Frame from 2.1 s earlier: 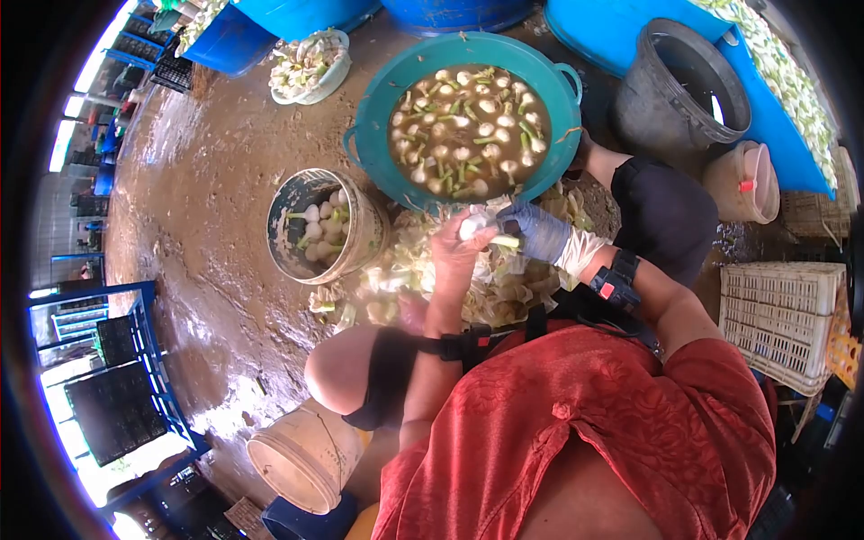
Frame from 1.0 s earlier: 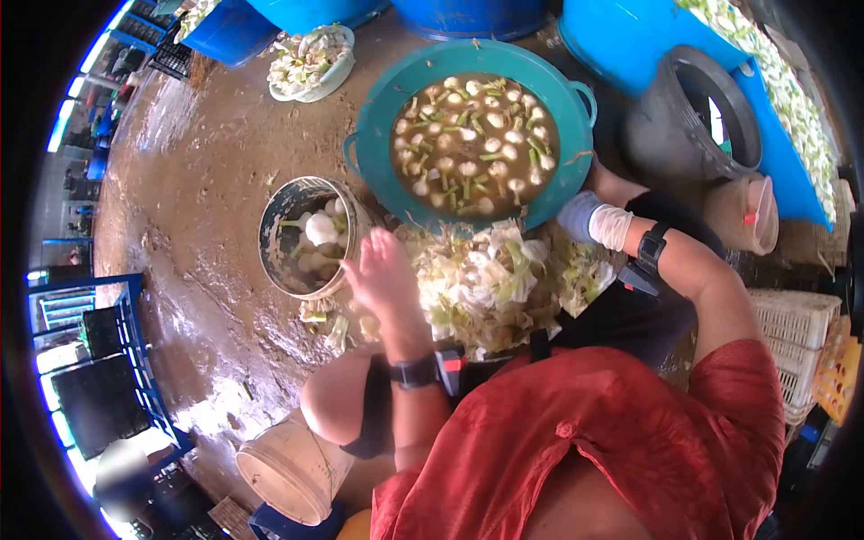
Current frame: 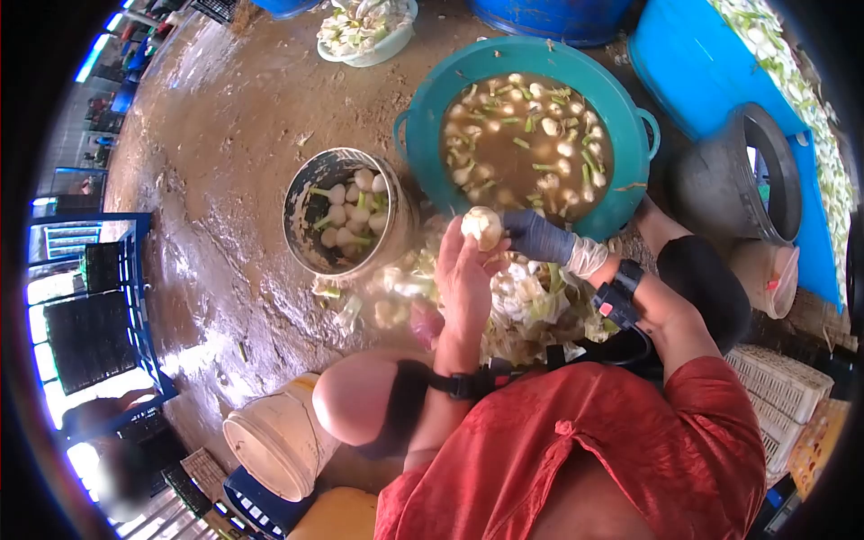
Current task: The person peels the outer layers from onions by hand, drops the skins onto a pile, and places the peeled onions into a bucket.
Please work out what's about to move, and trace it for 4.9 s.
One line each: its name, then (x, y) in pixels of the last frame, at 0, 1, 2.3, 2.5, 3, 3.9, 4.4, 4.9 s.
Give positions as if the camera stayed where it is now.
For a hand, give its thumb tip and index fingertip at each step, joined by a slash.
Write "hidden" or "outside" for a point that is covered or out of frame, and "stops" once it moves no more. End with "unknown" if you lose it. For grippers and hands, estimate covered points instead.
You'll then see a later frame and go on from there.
white onion with green stalk: (482, 227) (500, 282) (511, 267) (510, 268) (512, 274) (556, 301) (579, 269) (577, 283)
left hand: (469, 235)/(468, 219) (490, 299)/(490, 260) (491, 267)/(511, 259) (514, 276)/(520, 267) (528, 283)/(508, 256) (567, 306)/(564, 294) (574, 301)/(563, 309) (556, 287)/(562, 270)
right hand: (492, 246)/(478, 227) (551, 235)/(545, 235) (532, 276)/(534, 264) (533, 274)/(537, 267) (549, 271)/(554, 272) (577, 291)/(577, 271) (599, 252)/(600, 249) (601, 263)/(596, 258)

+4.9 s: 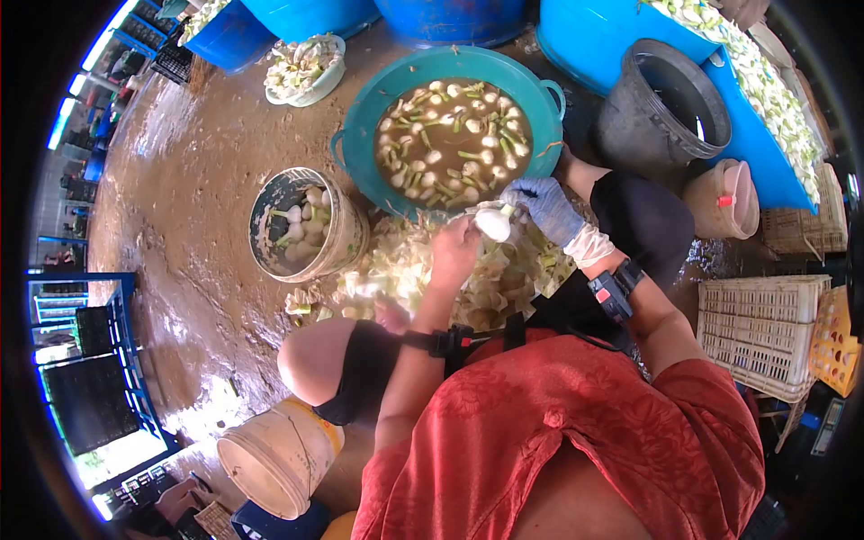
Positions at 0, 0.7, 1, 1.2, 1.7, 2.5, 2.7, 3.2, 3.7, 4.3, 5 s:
white onion with green stalk: (493, 223) (510, 171) outside hidden hidden hidden hidden hidden hidden hidden hidden
white onion with green stalk: hidden hidden hidden hidden hidden (418, 172) (412, 183) (421, 220) (430, 221) (434, 225) (439, 226)
left hand: (475, 231)/(477, 215) (501, 259)/(505, 254) (499, 244)/(501, 238) (499, 241)/(502, 232) (509, 244)/(503, 244) (443, 213)/(440, 214) (415, 206)/(410, 206) (436, 227)/(408, 215) (434, 229)/(423, 215) (425, 228)/(425, 216) (418, 215)/(444, 223)
right hand: (509, 199)/(505, 197) (543, 160)/(541, 162) (653, 24)/(645, 23) (623, 0)/(617, 2) (514, 124)/(517, 124) (418, 172)/(408, 166) (407, 164)/(398, 175) (411, 208)/(424, 208) (438, 208)/(441, 210) (451, 220)/(450, 220) (459, 220)/(450, 212)

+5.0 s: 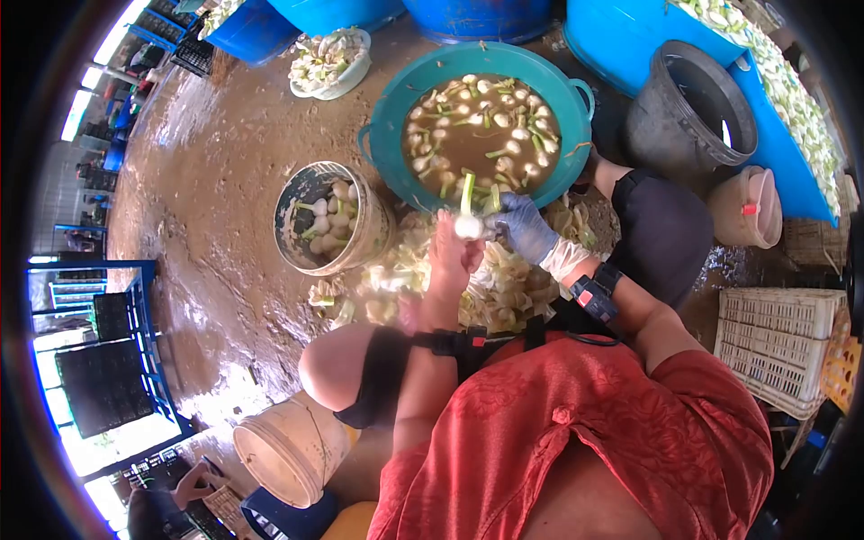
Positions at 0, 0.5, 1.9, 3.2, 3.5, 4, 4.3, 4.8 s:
white onion with green stalk: (468, 225) (470, 225) (429, 233) hidden hidden hidden hidden hidden
white onion with green stalk: hidden hidden hidden (471, 199) (452, 201) (442, 217) (450, 223) (465, 229)
left hand: (447, 215)/(473, 223) (480, 235)/(468, 208) (399, 228)/(418, 218) (426, 213)/(428, 212) (432, 215)/(437, 214) (436, 219)/(429, 206) (458, 231)/(440, 212) (460, 231)/(457, 215)
right hand: (488, 221)/(479, 212) (505, 228)/(505, 217) (528, 223)/(528, 221) (468, 209)/(467, 200) (458, 222)/(449, 184) (473, 220)/(475, 206) (469, 220)/(472, 214) (495, 203)/(496, 203)

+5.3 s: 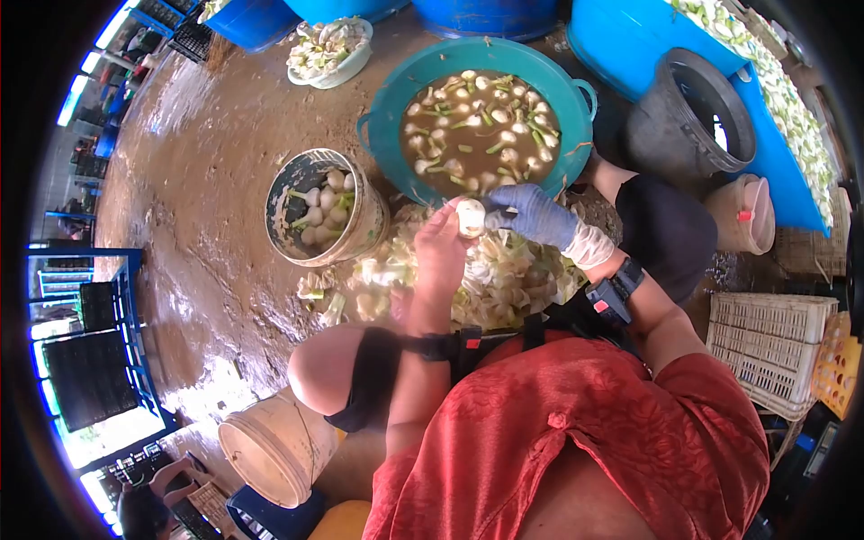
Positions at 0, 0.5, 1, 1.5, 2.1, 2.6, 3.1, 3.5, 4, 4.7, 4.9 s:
white onion with green stalk: (470, 217) (472, 225) (479, 231) (472, 236) (479, 245) hidden hidden hidden hidden hidden hidden
white onion with green stalk: hidden hidden hidden hidden hidden hidden (436, 175) (434, 189) (457, 209) (459, 217) (464, 218)
left hand: (453, 212)/(462, 202) (473, 224)/(473, 215) (475, 224)/(479, 211) (468, 220)/(472, 212) (473, 231)/(475, 224) (380, 207)/(404, 199) (408, 203)/(413, 201) (412, 208)/(423, 199) (456, 216)/(457, 198) (466, 226)/(452, 210) (463, 223)/(457, 209)
right hand: (489, 217)/(487, 204) (487, 219)/(491, 216) (501, 219)/(498, 216) (514, 233)/(508, 218) (514, 231)/(522, 226) (519, 189)/(520, 185) (435, 188)/(426, 173) (445, 198)/(429, 169) (456, 232)/(448, 181) (479, 206)/(481, 202) (488, 195)/(486, 193)

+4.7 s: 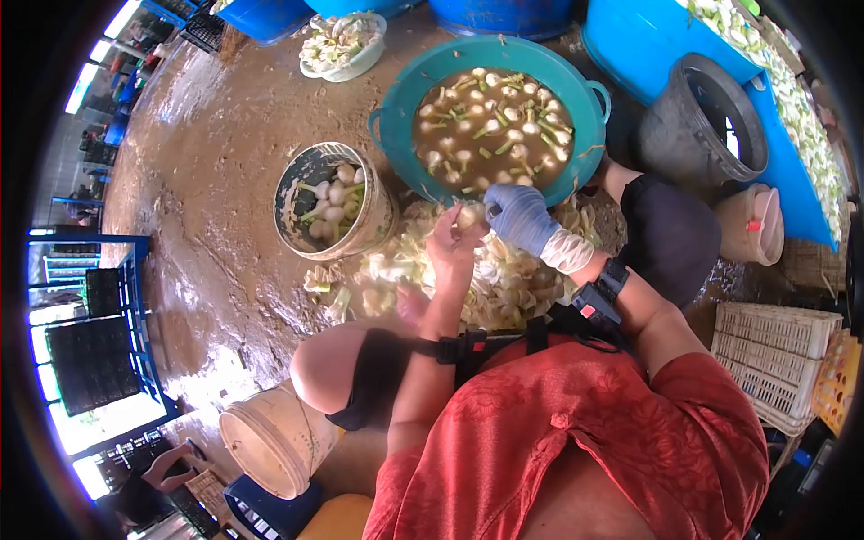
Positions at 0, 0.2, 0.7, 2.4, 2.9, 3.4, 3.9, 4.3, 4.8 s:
white onion with green stalk: (468, 216) (474, 217) (458, 218) (473, 244) hidden hidden hidden hidden hidden
white onion with green stalk: hidden hidden hidden hidden hidden (450, 170) (442, 202) (457, 216) (461, 216)
left hand: (476, 226)/(462, 209) (473, 223)/(468, 208) (450, 217)/(452, 202) (457, 230)/(476, 219) (396, 201)/(422, 194) (431, 196)/(432, 193) (449, 215)/(429, 194) (465, 226)/(449, 206) (473, 226)/(453, 205)
right hand: (489, 206)/(492, 202) (499, 195)/(497, 193) (506, 213)/(502, 193) (536, 208)/(528, 200) (528, 169)/(542, 165) (463, 182)/(458, 170) (459, 199)/(458, 187) (480, 203)/(481, 200) (486, 209)/(489, 207)

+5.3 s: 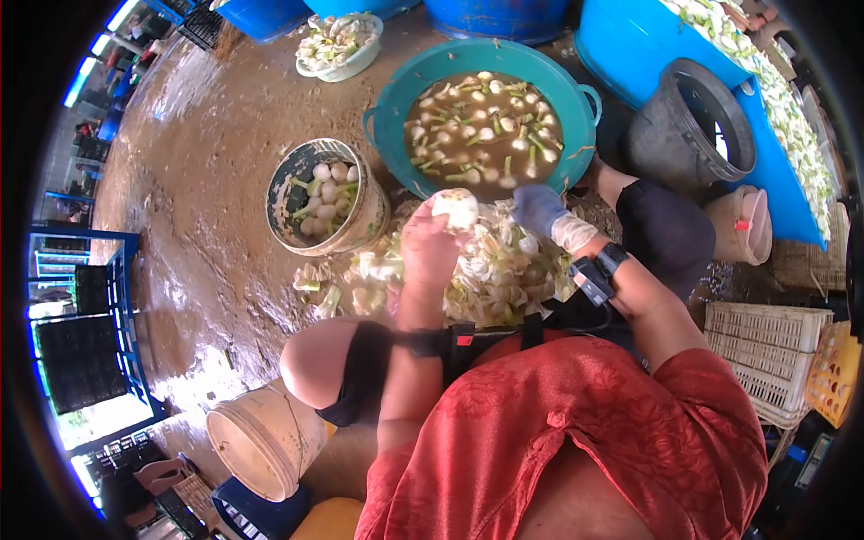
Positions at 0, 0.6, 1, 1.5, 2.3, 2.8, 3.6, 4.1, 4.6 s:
white onion with green stalk: (455, 209) (460, 209) (452, 210) (461, 218) (467, 220) (477, 226) (484, 219) (475, 227) (521, 198)
left hand: (439, 218)/(451, 194) (455, 210)/(456, 195) (435, 211)/(446, 198) (453, 206)/(466, 216) (480, 210)/(476, 217) (492, 232)/(480, 208) (494, 223)/(478, 203) (463, 219)/(482, 209) (504, 195)/(506, 191)
right hand: (512, 206)/(523, 206) (487, 210)/(487, 200) (500, 202)/(501, 190) (479, 212)/(485, 209) (483, 223)/(494, 215) (481, 221)/(480, 217) (487, 202)/(486, 198) (549, 201)/(551, 193) (533, 216)/(531, 229)

